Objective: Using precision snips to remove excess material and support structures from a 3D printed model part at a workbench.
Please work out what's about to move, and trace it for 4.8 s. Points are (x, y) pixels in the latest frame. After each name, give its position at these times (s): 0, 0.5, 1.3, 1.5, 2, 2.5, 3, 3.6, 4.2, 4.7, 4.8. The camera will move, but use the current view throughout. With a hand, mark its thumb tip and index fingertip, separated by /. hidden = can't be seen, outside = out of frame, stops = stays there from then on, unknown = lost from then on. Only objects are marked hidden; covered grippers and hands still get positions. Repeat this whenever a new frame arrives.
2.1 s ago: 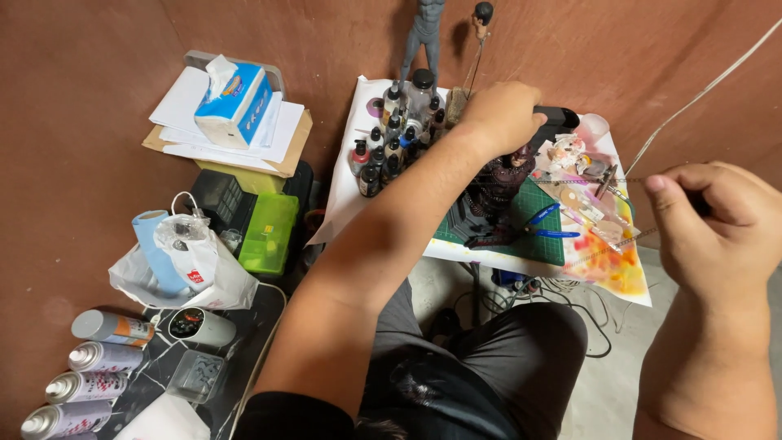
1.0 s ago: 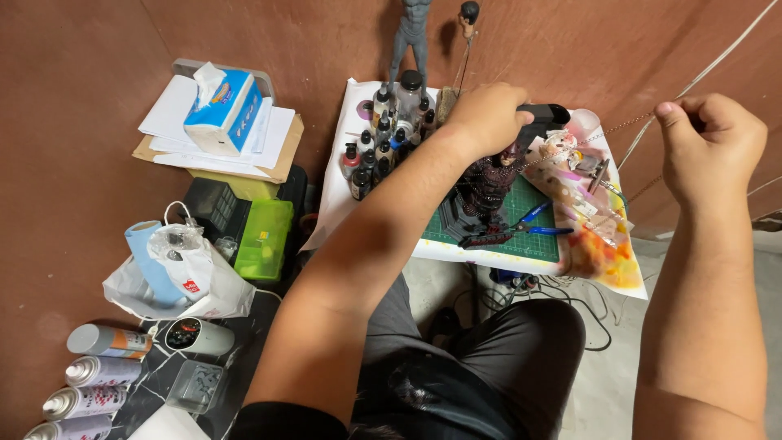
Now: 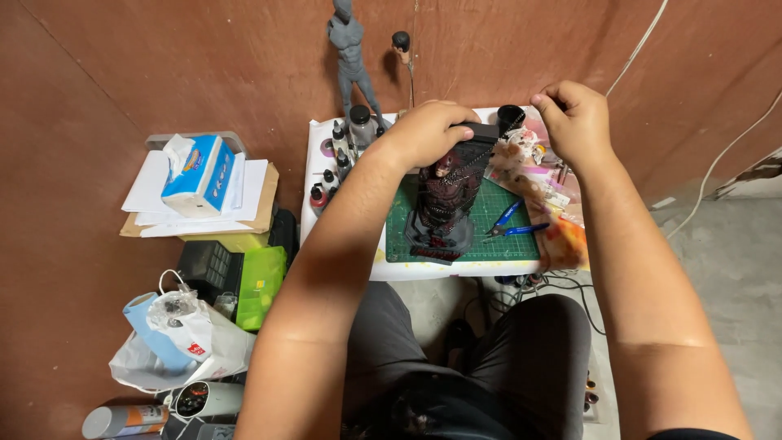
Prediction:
thin metal chain: (474, 163) (476, 166) (468, 202) (474, 196) (466, 193) (431, 210) (457, 196) (464, 183) (455, 194) (454, 203) (452, 203)
right hand: (536, 97)/(540, 104) (561, 113)/(567, 118) (567, 235)/(571, 241) (584, 211)/(588, 218) (593, 202)/(603, 215) (501, 269)/(504, 271) (586, 200)/(592, 215) (569, 140)/(573, 145) (577, 142)/(572, 158) (496, 197)/(499, 192) (497, 196)/(500, 197)

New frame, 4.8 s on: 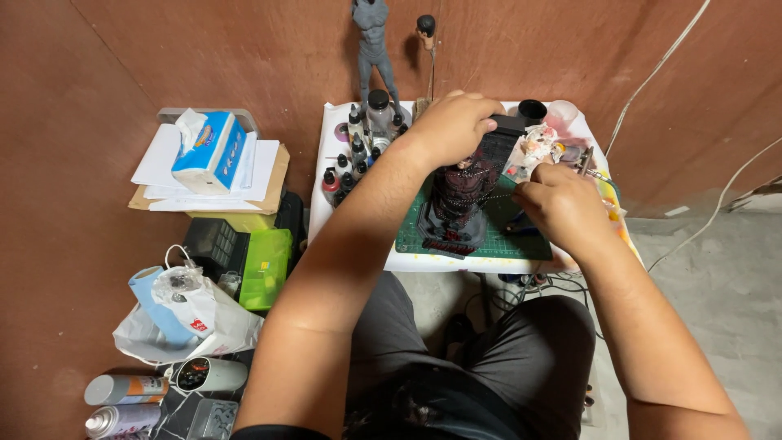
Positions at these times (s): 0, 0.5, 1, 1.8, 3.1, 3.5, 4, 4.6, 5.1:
dark figure statue with black backing slab: (463, 187) (466, 187) (475, 187) (477, 188) (481, 201) (479, 202) (516, 162) stops
thin metal chain: (472, 199) (476, 201) (477, 196) (478, 195) (483, 202) (480, 206) (482, 216) (494, 198) (496, 193)
left hand: (496, 121)/(504, 111) (495, 123)/(506, 113) (497, 125)/(506, 113) (499, 127)/(511, 118) (517, 160)/(521, 134) (518, 174)/(517, 153) (515, 166)/(529, 138) (507, 167)/(514, 138) (502, 170)/(513, 142)
right hand: (519, 195)/(522, 196) (515, 199)/(522, 198) (510, 175)/(511, 177) (507, 179)/(511, 176) (505, 188)/(508, 189) (493, 201)/(496, 202) (492, 202)/(492, 205) (492, 218)/(491, 222) (492, 213)/(490, 214)

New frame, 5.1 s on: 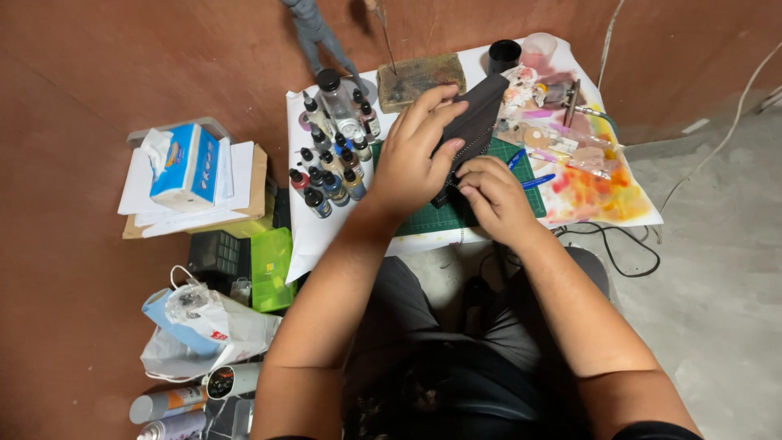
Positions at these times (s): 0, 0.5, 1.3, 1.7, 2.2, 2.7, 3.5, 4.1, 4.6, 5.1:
dark figure statue with black backing slab: (470, 132) (450, 136) (447, 136) (442, 136) (437, 134) (437, 134) (429, 136) (432, 137) stops
thin metal chain: (462, 161) (441, 175) (443, 168) (438, 170) (438, 169) (439, 165) (436, 161) (431, 165) stops
left hand: (460, 137)/(464, 104) (445, 188)/(423, 170) (447, 180)/(430, 163) (438, 179)/(420, 162) (457, 193)/(452, 183) (455, 178)/(456, 172) (444, 180)/(451, 172) (440, 182)/(449, 178) (445, 184)/(454, 182) (440, 184)/(447, 180)
right hand: (461, 184)/(460, 185) (461, 186)/(458, 189) (462, 185)/(461, 187) (456, 176)/(457, 179) (457, 178)/(456, 181) (460, 178)/(455, 181) (439, 116)/(448, 87) (441, 115)/(449, 87) (445, 115)/(450, 87) (448, 117)/(449, 87)

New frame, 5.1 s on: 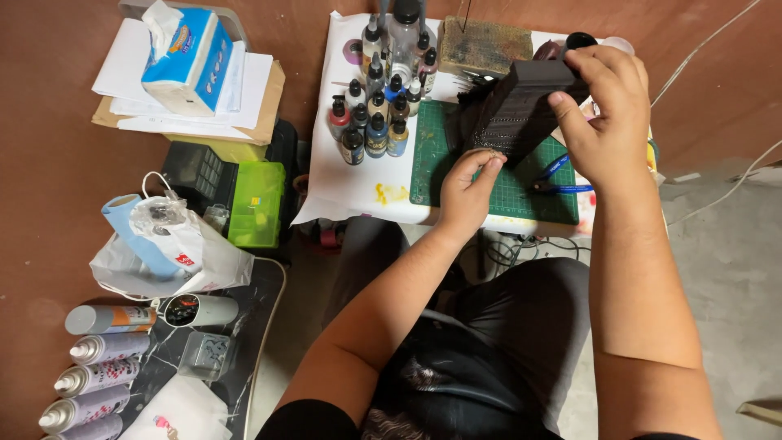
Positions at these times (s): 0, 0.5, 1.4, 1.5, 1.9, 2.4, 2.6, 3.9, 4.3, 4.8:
blue-handled precision snips: (558, 178) (558, 178) (558, 178) (558, 178) (558, 178) (593, 151) (700, 168) (602, 174) (596, 178) (602, 176)
left hand: (496, 162)/(505, 160) (481, 156)/(488, 155) (505, 155)/(515, 157) (504, 157)/(514, 156) (502, 154)/(510, 157) (498, 153)/(508, 158) (500, 156)/(508, 159) stops
right hand: (554, 91)/(566, 57) (558, 89)/(569, 54) (558, 93)/(571, 54) (562, 92)/(580, 50) (597, 170)/(601, 161) (594, 167)/(594, 163) (696, 194)/(684, 195) (599, 190)/(606, 172) (594, 193)/(602, 181) (602, 195)/(610, 172)

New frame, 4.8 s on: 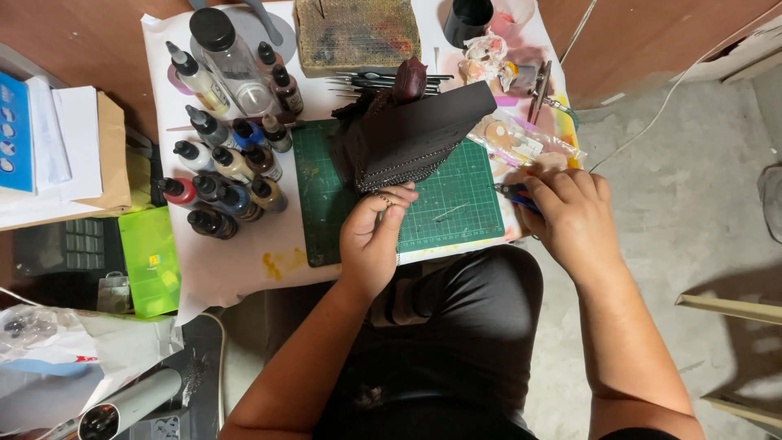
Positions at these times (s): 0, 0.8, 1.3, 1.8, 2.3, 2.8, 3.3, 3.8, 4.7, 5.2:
blue-handled precision snips: (518, 194) (513, 191) (506, 197) (461, 228) (456, 225) (455, 223) (454, 226) (455, 228) (465, 225) (462, 229)
left hand: (401, 204)/(410, 209) (401, 206)/(410, 211) (398, 205)/(407, 211) (395, 206)/(404, 206) (411, 209)/(419, 206) (414, 211)/(423, 208) (412, 210)/(420, 212) (410, 208)/(419, 208) (417, 217)/(424, 219) (417, 214)/(423, 216)
right hand: (524, 204)/(527, 181) (527, 192)/(523, 178) (511, 202)/(518, 183) (454, 240)/(456, 215) (447, 237)/(446, 211) (449, 234)/(443, 209) (448, 237)/(441, 210) (445, 238)/(445, 215) (459, 238)/(451, 216) (457, 236)/(462, 206)

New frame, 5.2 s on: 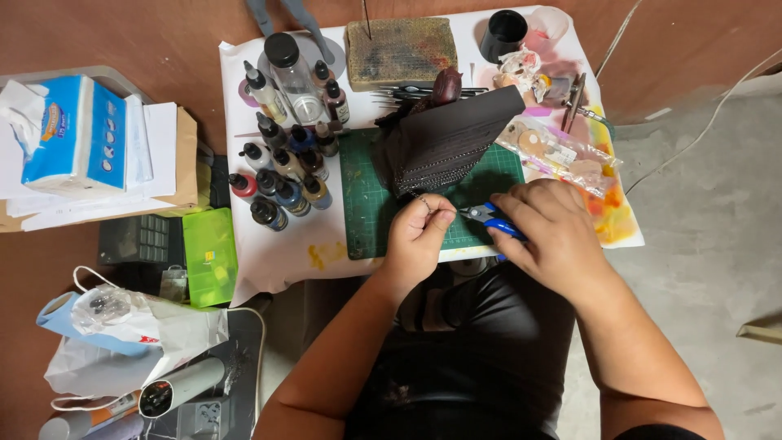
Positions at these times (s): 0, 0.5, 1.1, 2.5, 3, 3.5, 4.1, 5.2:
thin metal chain: (423, 178) (423, 178) (424, 179) (426, 178) (424, 184) (416, 184) (394, 181) (430, 169)
blue-handled precision snips: (492, 219) (485, 218) (487, 218) (483, 235) (500, 230) (506, 218) (498, 206) (505, 215)
left hand: (450, 210)/(456, 211) (452, 209)/(456, 210) (456, 214)/(459, 211) (448, 218)/(454, 219) (440, 213)/(454, 216) (431, 211)/(449, 211) (428, 215)/(446, 205) (468, 205)/(479, 176)
right hand: (488, 230)/(493, 202) (490, 227)/(497, 205) (491, 227)/(501, 204) (472, 240)/(481, 227) (489, 235)/(496, 219) (490, 219)/(500, 201) (484, 206)/(492, 190) (493, 219)/(498, 200)

